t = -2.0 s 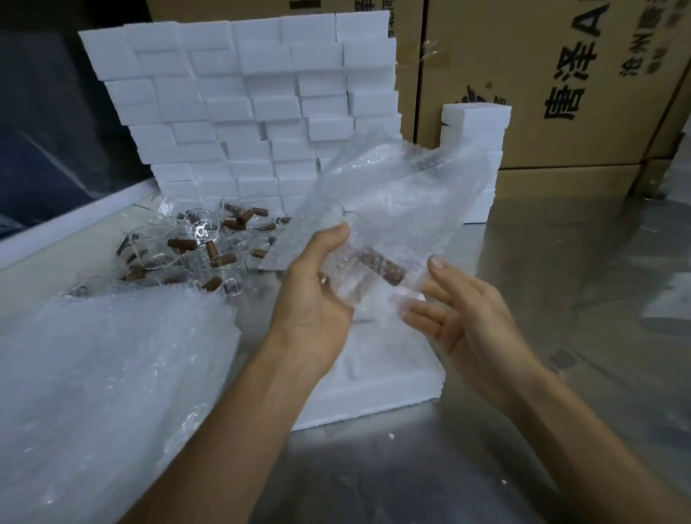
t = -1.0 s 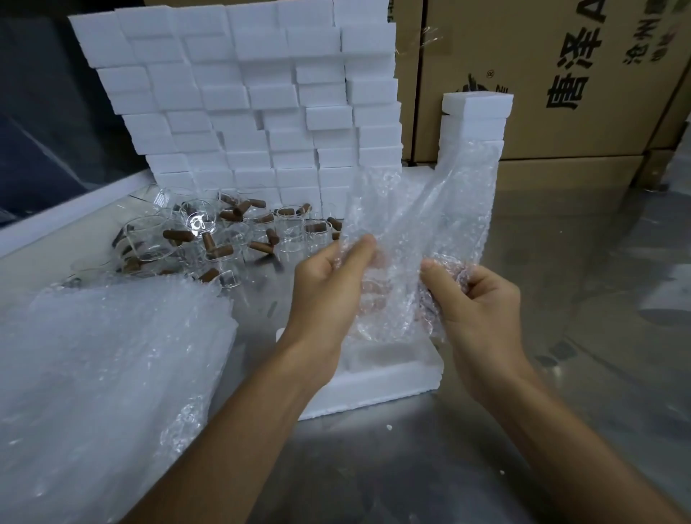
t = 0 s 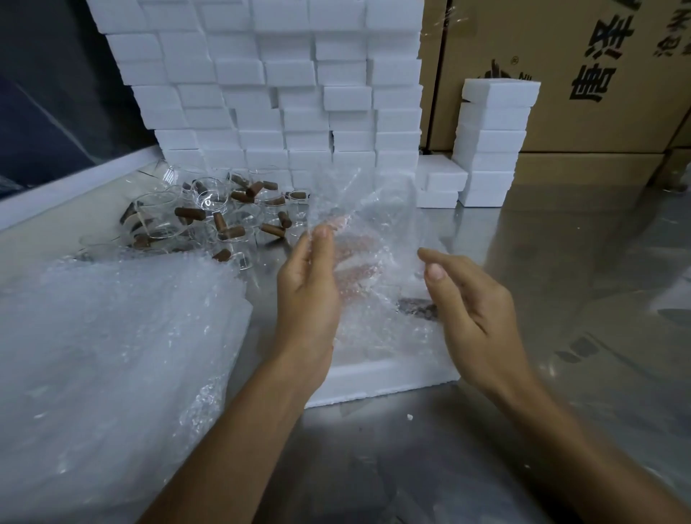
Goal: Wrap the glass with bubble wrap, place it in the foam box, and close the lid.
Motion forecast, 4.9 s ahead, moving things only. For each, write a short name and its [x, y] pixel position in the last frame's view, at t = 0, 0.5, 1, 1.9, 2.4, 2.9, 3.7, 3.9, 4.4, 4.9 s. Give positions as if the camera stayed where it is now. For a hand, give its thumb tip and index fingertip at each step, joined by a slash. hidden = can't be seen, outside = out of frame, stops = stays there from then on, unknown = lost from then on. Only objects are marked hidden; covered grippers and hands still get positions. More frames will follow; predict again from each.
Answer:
glass cup with wooden handle: [369, 294] [374, 298] [382, 299] [420, 307] [422, 303] [405, 289] [391, 309] [394, 315] [389, 308] [385, 298]
bubble wrap sheet: [376, 270] [377, 281] [387, 279] [433, 305] [435, 300] [423, 282] [400, 299] [399, 304] [394, 300] [401, 304]
left hand: [329, 223]/[348, 222] [339, 222]/[363, 213] [347, 229]/[365, 223] [475, 359]/[437, 305] [469, 333]/[442, 303] [440, 293]/[415, 257] [446, 300]/[394, 248] [444, 308]/[405, 264] [439, 294]/[403, 269] [423, 251]/[403, 247]
right hand: [436, 265]/[411, 255] [433, 262]/[456, 318] [439, 258]/[462, 315] [477, 249]/[499, 304] [481, 245]/[491, 298] [451, 252]/[438, 251] [441, 265]/[390, 311] [428, 273]/[395, 325] [422, 262]/[384, 305] [448, 257]/[412, 242]

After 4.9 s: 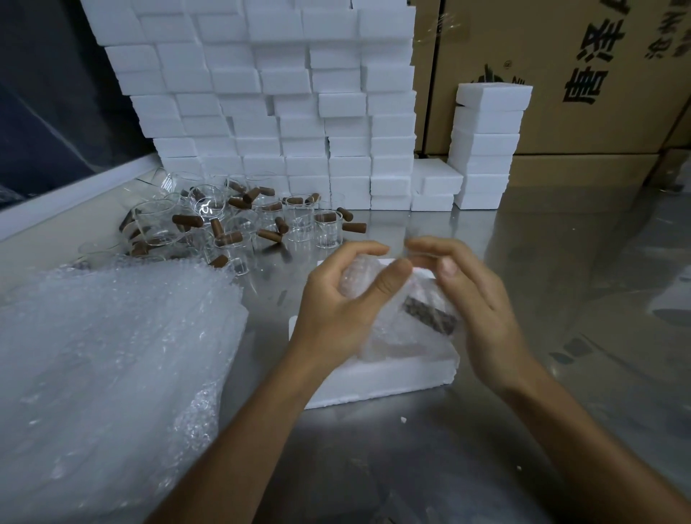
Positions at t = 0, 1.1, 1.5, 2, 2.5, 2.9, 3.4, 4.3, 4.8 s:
glass cup with wooden handle: [378, 303] [397, 275] [403, 284] [404, 291] [390, 287] [388, 286] [382, 271] [357, 317] [358, 312]
bubble wrap sheet: [394, 308] [411, 271] [414, 279] [415, 288] [408, 279] [404, 286] [398, 267] [365, 315] [367, 309]
left hand: [414, 256]/[396, 252] [366, 300]/[390, 242] [383, 279]/[400, 257] [391, 288]/[392, 279] [380, 290]/[385, 259] [377, 316]/[384, 244] [371, 300]/[364, 232] [349, 276]/[356, 256] [319, 256]/[329, 268]
right hand: [438, 262]/[403, 247] [406, 320]/[418, 259] [433, 297]/[409, 284] [430, 299]/[410, 298] [415, 296]/[407, 268] [391, 326]/[416, 272] [404, 304]/[437, 225] [391, 303]/[381, 299] [397, 297]/[391, 287]

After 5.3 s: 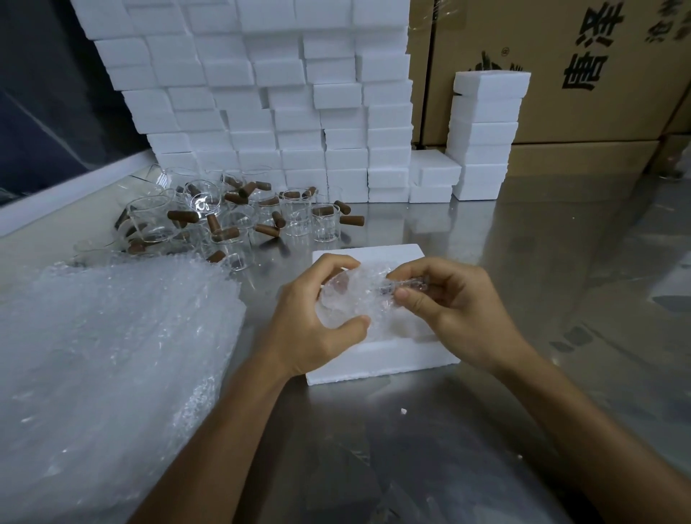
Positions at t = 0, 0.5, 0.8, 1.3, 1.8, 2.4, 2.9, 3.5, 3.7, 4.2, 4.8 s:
white foam box lid: [369, 260] [369, 260] [369, 260] [369, 260] [369, 260] [369, 260] [369, 239] [386, 277] [389, 287] [385, 297] [378, 289]
left hand: [369, 316]/[362, 267] [364, 319]/[351, 279] [369, 326]/[361, 281] [367, 329]/[363, 278] [372, 329]/[364, 278] [361, 309]/[338, 293] [297, 238]/[329, 243] [285, 238]/[282, 289] [291, 245]/[284, 302] [301, 244]/[336, 263] [320, 269]/[331, 271]
right hand: [396, 293]/[391, 282] [409, 290]/[409, 278] [412, 291]/[409, 291] [406, 300]/[408, 299] [405, 296]/[408, 307] [411, 285]/[412, 297] [441, 252]/[439, 230] [471, 253]/[461, 277] [474, 261]/[468, 287] [454, 270]/[460, 294] [432, 273]/[439, 259]

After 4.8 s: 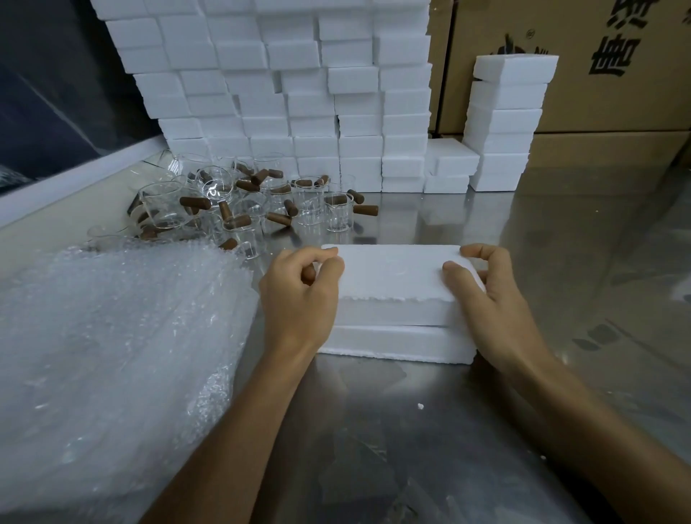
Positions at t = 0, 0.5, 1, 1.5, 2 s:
white foam box base: [397, 341] [396, 337] [395, 338] [396, 333] [389, 324]
left hand: [335, 259]/[347, 261] [333, 259]/[340, 243] [331, 256]/[311, 244] [351, 250]/[343, 278] [344, 254]/[333, 241]
right hand: [453, 265]/[459, 251] [443, 266]/[464, 253] [444, 274]/[439, 250] [455, 272]/[448, 253] [448, 266]/[446, 250]

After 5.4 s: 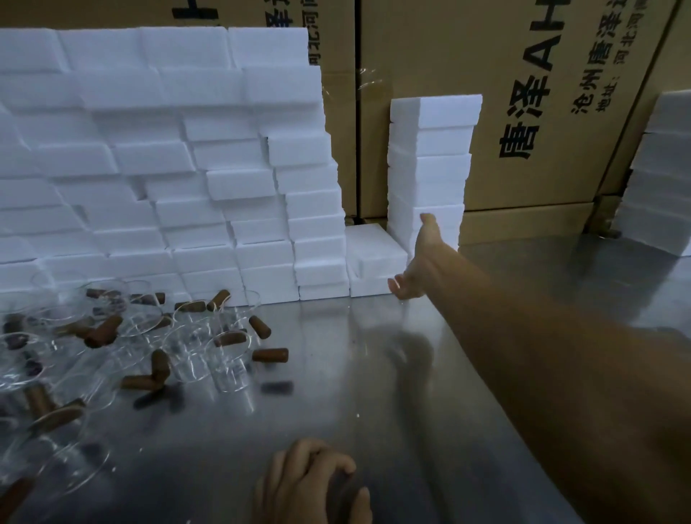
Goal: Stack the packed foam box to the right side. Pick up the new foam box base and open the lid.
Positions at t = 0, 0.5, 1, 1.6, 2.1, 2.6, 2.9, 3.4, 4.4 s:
white foam box base: [377, 283] [370, 284] [371, 285] [405, 372] outside outside outside stops
white foam box lid: [376, 251] [371, 253] [372, 254] [407, 324] [331, 463] outside outside outside [277, 495]
left hand: [389, 510]/[379, 492] [377, 512]/[366, 496] [363, 491]/[352, 482] [338, 466]/[335, 472] outside outside outside outside [182, 523]/[180, 480]
right hand: [417, 213]/[407, 254] [360, 236]/[371, 278] [360, 249]/[369, 285] [394, 333]/[396, 388] [392, 520]/outside outside outside outside [359, 497]/outside

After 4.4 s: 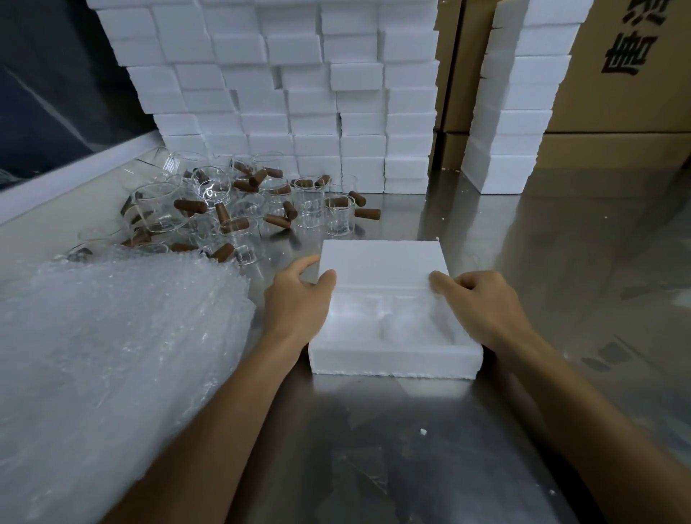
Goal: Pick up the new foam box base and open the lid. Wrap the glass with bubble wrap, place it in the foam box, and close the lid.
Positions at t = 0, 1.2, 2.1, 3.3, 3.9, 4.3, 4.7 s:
glass cup with wooden handle: [339, 215] [338, 215] [355, 218] [375, 273] [387, 264] [386, 261] [391, 256]
bubble wrap sheet: hidden hidden hidden [69, 395] [69, 395] [46, 326] [153, 241]
left hand: [328, 265]/[323, 251] [353, 277]/[342, 262] [329, 264]/[304, 218] [375, 301]/[349, 216] [286, 262]/[245, 236] [230, 268]/[228, 224] [265, 251]/[284, 228]
right hand: [436, 277]/[467, 308] [367, 222]/[363, 216] [392, 217]/[396, 225] [380, 306]/[402, 232] [389, 300]/[417, 230] stops

